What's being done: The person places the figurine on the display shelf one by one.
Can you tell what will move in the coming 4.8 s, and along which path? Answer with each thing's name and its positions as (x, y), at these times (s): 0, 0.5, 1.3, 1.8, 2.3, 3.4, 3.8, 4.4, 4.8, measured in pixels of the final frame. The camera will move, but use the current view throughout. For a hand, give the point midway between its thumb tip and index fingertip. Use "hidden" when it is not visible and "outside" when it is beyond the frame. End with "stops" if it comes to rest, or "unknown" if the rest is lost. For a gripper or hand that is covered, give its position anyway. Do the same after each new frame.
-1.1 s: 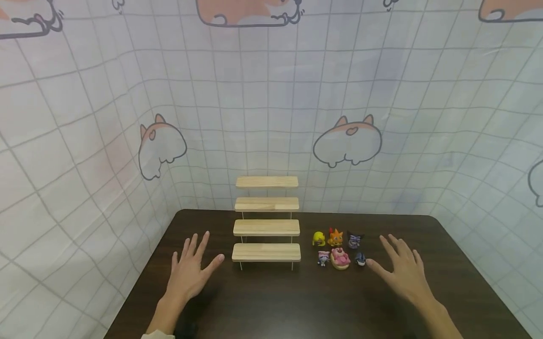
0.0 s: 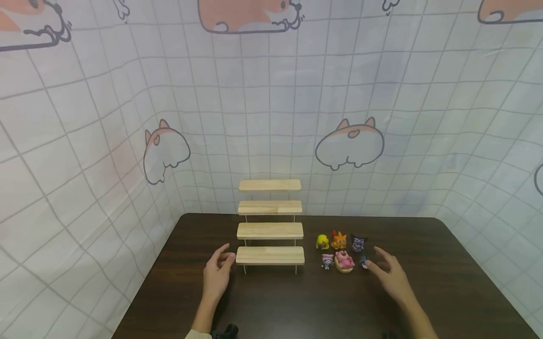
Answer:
small dark blue and white figurine: (364, 262) (364, 262) (365, 260) (365, 261) (364, 260) (367, 258) (361, 251) (344, 245) (331, 242)
right hand: (366, 250) (362, 252) (358, 254) (357, 255) (357, 254) (361, 251) (357, 245) (339, 240) (327, 238)

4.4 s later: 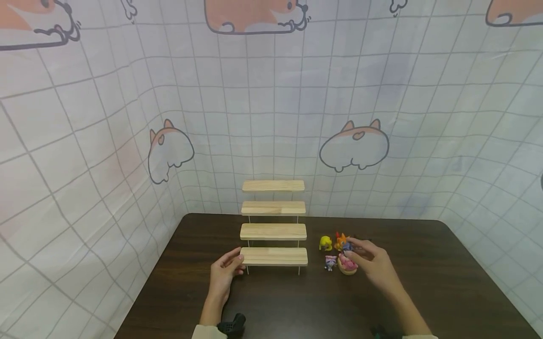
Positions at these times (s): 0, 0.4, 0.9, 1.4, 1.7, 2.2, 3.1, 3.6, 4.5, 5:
small dark blue and white figurine: (348, 248) (335, 244) (313, 242) (291, 238) (282, 238) (268, 229) (260, 225) (253, 225) (248, 226) (248, 226)
right hand: (342, 242) (331, 240) (310, 237) (289, 234) (280, 233) (266, 225) (258, 220) (251, 220) (246, 221) (246, 221)

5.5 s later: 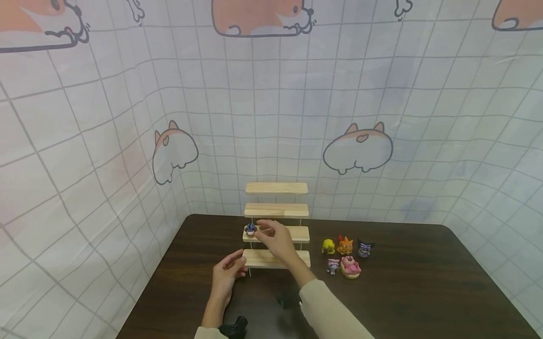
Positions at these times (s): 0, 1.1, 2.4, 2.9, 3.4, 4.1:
right hand: (256, 225) (314, 247) (351, 251) (345, 258) stops

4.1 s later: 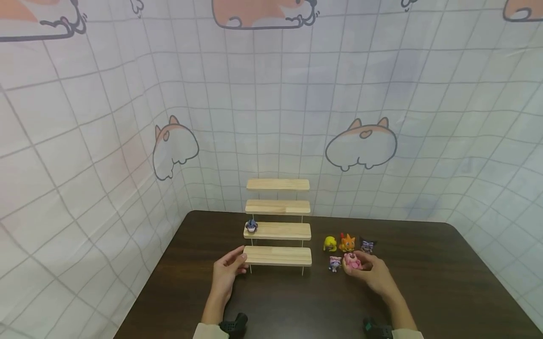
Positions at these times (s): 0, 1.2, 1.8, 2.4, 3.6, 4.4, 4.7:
pink bear figurine on round base: (352, 262) (356, 254) (354, 248) (343, 246) (309, 248) (286, 232) (284, 229)
right hand: (345, 256) (350, 248) (347, 242) (337, 240) (304, 243) (281, 228) (280, 224)

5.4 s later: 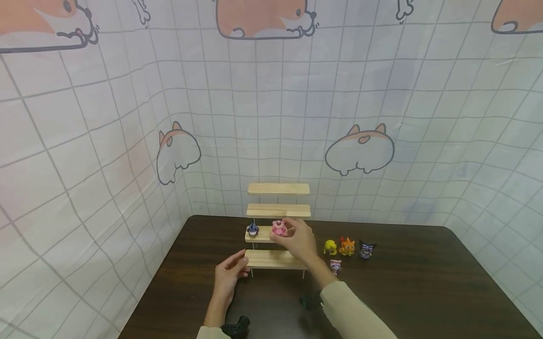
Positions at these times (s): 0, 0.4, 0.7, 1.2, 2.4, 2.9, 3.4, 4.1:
right hand: (275, 225) (274, 226) (275, 226) (278, 227) (278, 226) (295, 235) (322, 242) (337, 245)

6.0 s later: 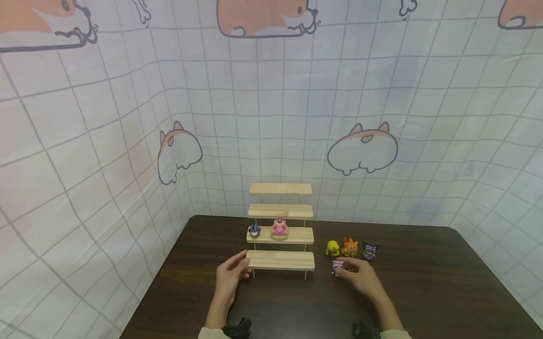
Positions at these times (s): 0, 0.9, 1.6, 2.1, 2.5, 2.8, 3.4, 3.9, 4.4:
small pink and lilac figurine: (338, 267) (339, 261) (336, 258) (332, 252) (327, 247) (319, 243) (309, 231) (304, 229) (302, 229)
right hand: (333, 260) (335, 255) (332, 251) (328, 245) (323, 240) (316, 237) (305, 226) (301, 223) (299, 223)

